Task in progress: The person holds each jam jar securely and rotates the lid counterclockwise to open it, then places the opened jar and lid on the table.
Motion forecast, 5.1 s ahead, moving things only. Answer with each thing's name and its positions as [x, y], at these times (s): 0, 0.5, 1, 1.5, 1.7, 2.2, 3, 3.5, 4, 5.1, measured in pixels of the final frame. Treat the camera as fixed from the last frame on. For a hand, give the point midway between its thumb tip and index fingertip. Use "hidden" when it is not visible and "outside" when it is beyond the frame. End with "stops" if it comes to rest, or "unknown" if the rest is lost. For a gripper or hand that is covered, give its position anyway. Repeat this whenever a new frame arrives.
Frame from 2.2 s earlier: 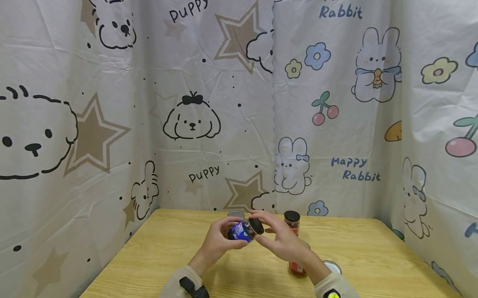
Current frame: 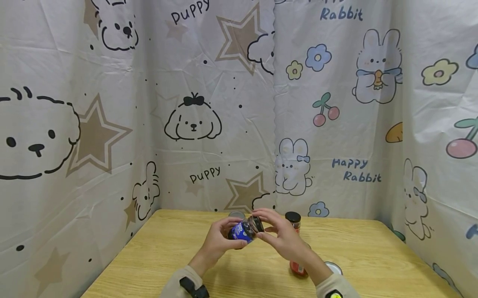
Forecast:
blue-label jam jar: [242, 232] [244, 233] [243, 233] [242, 234] [241, 232] [239, 232] [237, 231] [234, 234] [232, 243] [232, 249]
black lid with white underside: [258, 224] [259, 221] [261, 217] [261, 218] [260, 219] [259, 221] [257, 226] [255, 227] [257, 240] [257, 256]
left hand: [245, 228] [244, 229] [243, 229] [241, 229] [239, 228] [239, 227] [237, 226] [236, 226] [232, 232] [232, 238]
right hand: [253, 221] [256, 217] [259, 212] [260, 213] [261, 216] [261, 219] [255, 222] [251, 223] [253, 235] [251, 252]

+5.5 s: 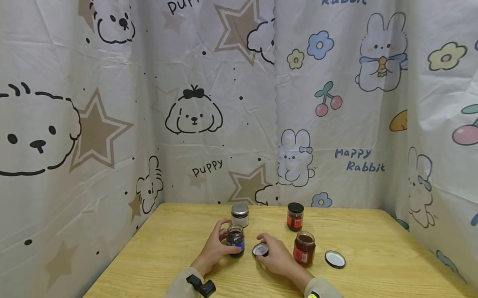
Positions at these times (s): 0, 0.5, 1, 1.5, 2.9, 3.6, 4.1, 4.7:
left hand: [235, 230] [236, 230] [236, 231] [236, 231] [238, 231] [235, 228] [232, 215] [239, 200]
right hand: [255, 245] [258, 245] [258, 244] [256, 246] [255, 246] [255, 242] [256, 229] [278, 205]

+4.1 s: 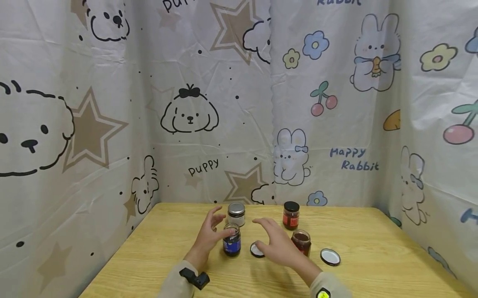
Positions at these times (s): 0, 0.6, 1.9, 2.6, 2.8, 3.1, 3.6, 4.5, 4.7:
left hand: [228, 215] [235, 199] [277, 196] [289, 207] [288, 210] [289, 215] [292, 220] [291, 216] [291, 215]
right hand: [253, 228] [275, 204] [314, 199] [325, 218] [322, 217] [322, 217] [320, 221] stops

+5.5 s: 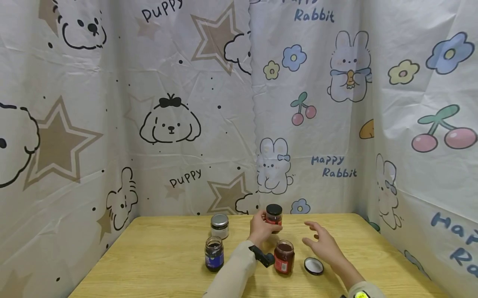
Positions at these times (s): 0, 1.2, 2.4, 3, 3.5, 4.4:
red-label jam jar with black lid: [273, 219] [272, 204] [252, 218] [252, 229] stops
left hand: [275, 219] [275, 205] [254, 219] [254, 230] stops
right hand: [301, 228] [297, 222] [269, 206] [261, 211] [256, 220] [254, 221]

